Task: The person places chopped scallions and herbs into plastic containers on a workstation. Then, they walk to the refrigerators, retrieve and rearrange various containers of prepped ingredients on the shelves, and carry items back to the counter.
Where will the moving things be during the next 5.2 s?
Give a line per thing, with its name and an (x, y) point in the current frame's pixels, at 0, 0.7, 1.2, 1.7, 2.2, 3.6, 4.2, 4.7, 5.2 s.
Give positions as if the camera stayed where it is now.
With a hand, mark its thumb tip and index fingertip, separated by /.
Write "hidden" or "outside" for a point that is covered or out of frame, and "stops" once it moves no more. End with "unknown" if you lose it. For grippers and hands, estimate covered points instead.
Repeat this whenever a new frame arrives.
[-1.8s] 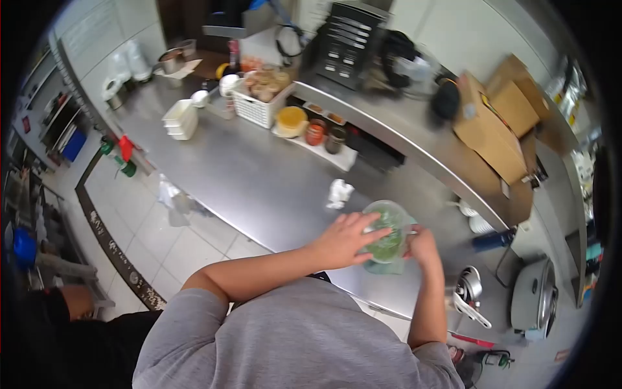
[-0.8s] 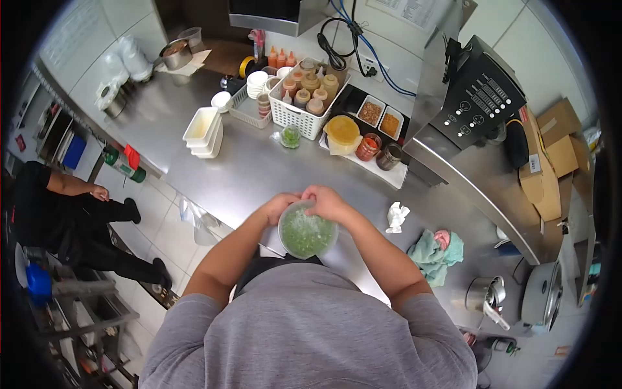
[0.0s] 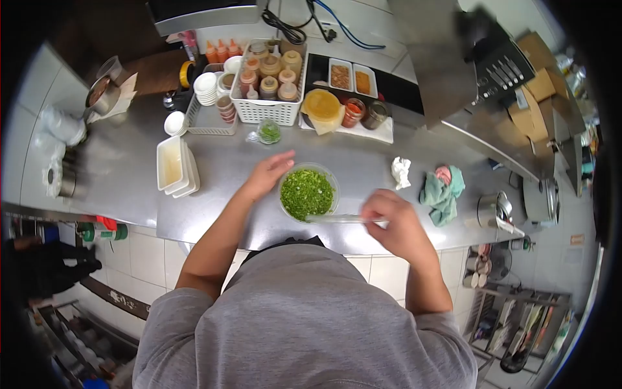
round clear plastic tub of chopped scallions: (308, 194) (312, 193) (329, 207) (312, 209) (318, 205) (343, 138) (345, 135) (356, 146) (331, 179)
round clear plastic lid: (340, 219) (377, 163) stops
white rectangular plastic container: (172, 164) (178, 163) (241, 199) (248, 215) (264, 221) (310, 168) (311, 169) (303, 172) (270, 179)
left hand: (292, 163)/(293, 157) (168, 164)/(161, 163) (229, 193)/(227, 186) (242, 208)/(259, 204) (257, 201)/(277, 203) (285, 148)/(279, 150) (281, 149)/(287, 148) (273, 152)/(289, 151) (249, 159)/(258, 162)
right hand: (370, 223)/(368, 216) (336, 195)/(337, 197) (355, 207)/(353, 204) (342, 214)/(332, 198) (347, 209)/(333, 191) (349, 173)/(357, 131) (351, 173)/(360, 130) (379, 164)/(379, 146) (360, 180)/(368, 170)

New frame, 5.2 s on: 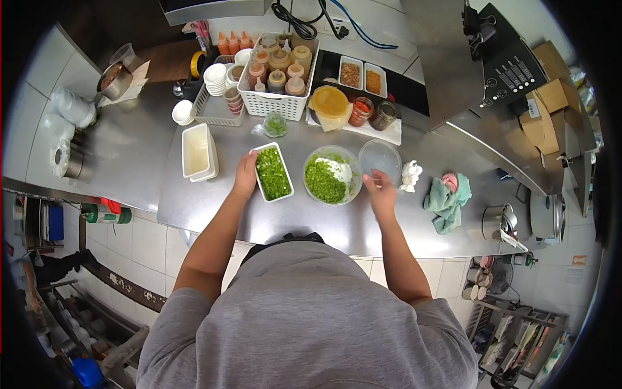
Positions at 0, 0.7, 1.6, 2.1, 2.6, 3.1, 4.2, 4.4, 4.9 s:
round clear plastic tub of chopped scallions: (332, 176) (332, 176) (338, 177) (336, 199) stops
round clear plastic lid: (380, 161) (369, 138) (339, 174) (336, 198) stops
white rectangular plastic container: (272, 172) (271, 169) (271, 169) (271, 169) (271, 172) (289, 153) (333, 66) stops
crumpled white paper towel: (410, 176) (410, 176) (410, 176) (384, 154) (316, 153) (344, 148) (344, 148) (344, 148) (381, 187)
left hand: (252, 150)/(262, 155) (276, 145)/(275, 134) (343, 191)/(336, 153) (336, 199)/(329, 159) (258, 184)/(252, 180) (275, 161)/(269, 145) (267, 163)/(270, 152) (270, 162)/(273, 151) (297, 185)/(303, 174)
right hand: (362, 179)/(372, 170) (384, 170)/(383, 169) (355, 185)/(363, 170) (383, 163)/(385, 147) (320, 151)/(318, 151) (308, 161)/(313, 153) (341, 68)/(347, 73) (348, 67)/(352, 68) (379, 200)/(378, 192)

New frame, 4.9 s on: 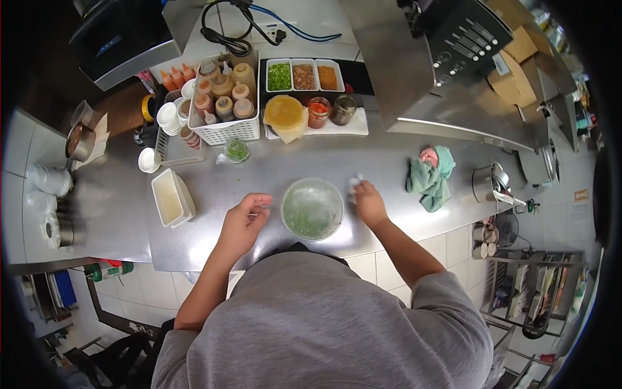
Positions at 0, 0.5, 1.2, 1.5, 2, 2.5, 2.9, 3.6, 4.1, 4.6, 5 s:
white rectangular plastic container: (170, 197) (170, 197) (170, 197) (170, 197) (170, 197) (170, 197) (170, 197) (170, 197) (170, 197) (170, 197) (190, 196)
white rectangular plastic container: (186, 206) (186, 206) (186, 206) (186, 206) (186, 206) (186, 206) (186, 206) (186, 206) (186, 206) (186, 206) (210, 184)
crumpled white paper towel: (356, 186) (415, 217) (285, 190) (227, 179) (249, 159) (328, 287) (305, 257) (413, 237) (395, 231) (352, 248) (262, 238)
left hand: (266, 212)/(269, 200) (299, 226)/(294, 197) (323, 221)/(315, 195) (228, 257)/(222, 240) (172, 259)/(169, 246) (172, 260)/(171, 249) (211, 257)/(214, 247) (279, 255)/(280, 243) (333, 256)/(333, 246) (155, 213)/(144, 212) (169, 213)/(166, 202)
right hand: (357, 197)/(355, 189) (414, 218)/(414, 214) (293, 232)/(282, 223) (230, 188)/(229, 182) (263, 155)/(261, 151) (334, 290)/(333, 289) (313, 261)/(313, 251) (416, 233)/(411, 224) (384, 212)/(383, 210) (331, 223)/(330, 223) (255, 217)/(257, 212)

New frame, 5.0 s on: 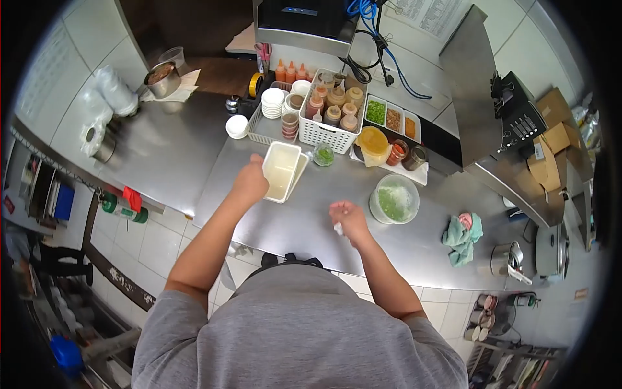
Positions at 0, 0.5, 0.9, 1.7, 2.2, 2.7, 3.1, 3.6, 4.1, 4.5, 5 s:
white rectangular plastic container: (280, 171) (247, 176) stops
crumpled white paper towel: (338, 228) (352, 173) (354, 198) (356, 245) (359, 236) (372, 220) (394, 216) (374, 226) (342, 234) (352, 224) (367, 228)
small clear plastic bag: (322, 156) (341, 156) (333, 222) (342, 241) (349, 235) (350, 223) (352, 205) (318, 213) (333, 224) (330, 195) (343, 218)
bunch of green leafy herbs: (325, 155) (342, 160) (333, 228) (343, 246) (351, 242) (352, 232) (344, 208) (315, 219) (336, 242) (309, 174) (347, 245)
left hand: (256, 175)/(257, 164) (240, 172)/(233, 153) (324, 207)/(328, 200) (347, 230)/(341, 217) (351, 231)/(352, 227) (333, 202)/(330, 197) (340, 183)/(336, 176) (334, 198)/(326, 197) (316, 207)/(319, 199) (324, 188)/(321, 185) (331, 201)/(332, 184)
right hand: (331, 212)/(332, 209) (347, 157)/(351, 154) (350, 209)/(360, 196) (351, 231)/(349, 227) (358, 223)/(356, 224) (371, 209)/(374, 207) (391, 190)/(390, 195) (369, 199)/(369, 205) (330, 212)/(335, 216) (348, 204)/(351, 209) (367, 200)/(366, 203)

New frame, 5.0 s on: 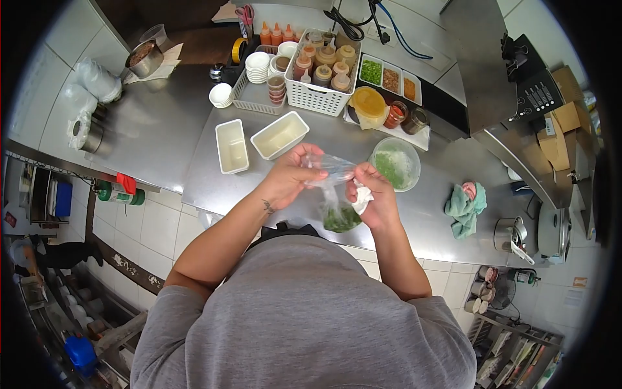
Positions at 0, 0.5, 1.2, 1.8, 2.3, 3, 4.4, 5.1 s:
crumpled white paper towel: (363, 198) (335, 170) (335, 170) (335, 170) (335, 170) (335, 170) (359, 143) hidden
small clear plastic bag: (334, 188) (321, 169) (318, 174) (320, 172) (298, 129) (260, 116) (313, 187) (322, 182)
bunch of green leafy herbs: (340, 218) (306, 162) (283, 177) (290, 173) (262, 133) (265, 103) (282, 132) (282, 132)
left hand: (319, 170)/(320, 150) (293, 178)/(313, 146) (271, 155)/(290, 154) (271, 153)/(296, 156) (246, 133)/(258, 128) (227, 137)/(240, 130) (343, 218)/(351, 192) (324, 197)/(322, 156)
right hand: (360, 168)/(359, 170) (359, 161)/(367, 158) (311, 162)/(309, 174) (285, 186)/(286, 162) (271, 144)/(265, 128) (275, 108)/(274, 94) (351, 146)/(360, 134) (341, 181)/(336, 173)

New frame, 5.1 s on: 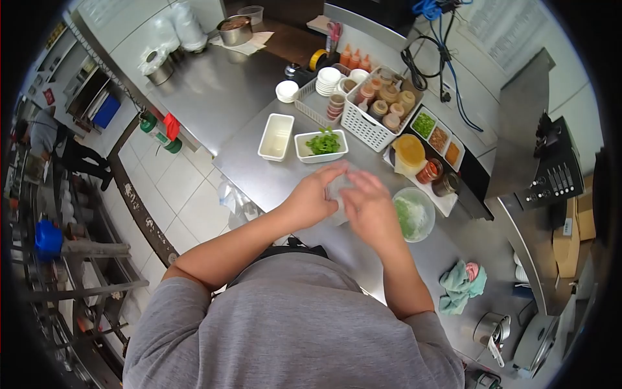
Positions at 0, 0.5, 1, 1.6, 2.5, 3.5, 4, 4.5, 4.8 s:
white rectangular plastic container: (276, 137) (277, 136) (274, 131) (272, 129) (270, 125) (108, 139) (85, 127) (83, 104) (94, 79)
white rectangular plastic container: (321, 146) (311, 147) (300, 134) (295, 131) (292, 116) (104, 125) (81, 121) (81, 97) (92, 72)
small clear plastic bag: (338, 197) (336, 170) (336, 170) (336, 170) (336, 170) hidden hidden hidden hidden
bunch of green leafy herbs: (323, 142) (309, 146) (295, 132) (287, 125) (285, 111) (101, 125) (80, 120) (80, 97) (91, 72)
left hand: (333, 205)/(346, 170) (269, 151)/(268, 136) (261, 145)/(262, 132) (202, 144)/(207, 134) (213, 147)/(220, 141) (96, 140)/(98, 132) (78, 129)/(79, 130) (76, 105)/(77, 103) (87, 79)/(88, 78)
right hand: (353, 195)/(351, 187) (319, 127)/(320, 124) (278, 150)/(288, 152) (293, 118)/(294, 117) (274, 124)/(282, 126) (103, 127)/(104, 129) (81, 118)/(81, 119) (83, 96)/(84, 94) (93, 73)/(95, 71)

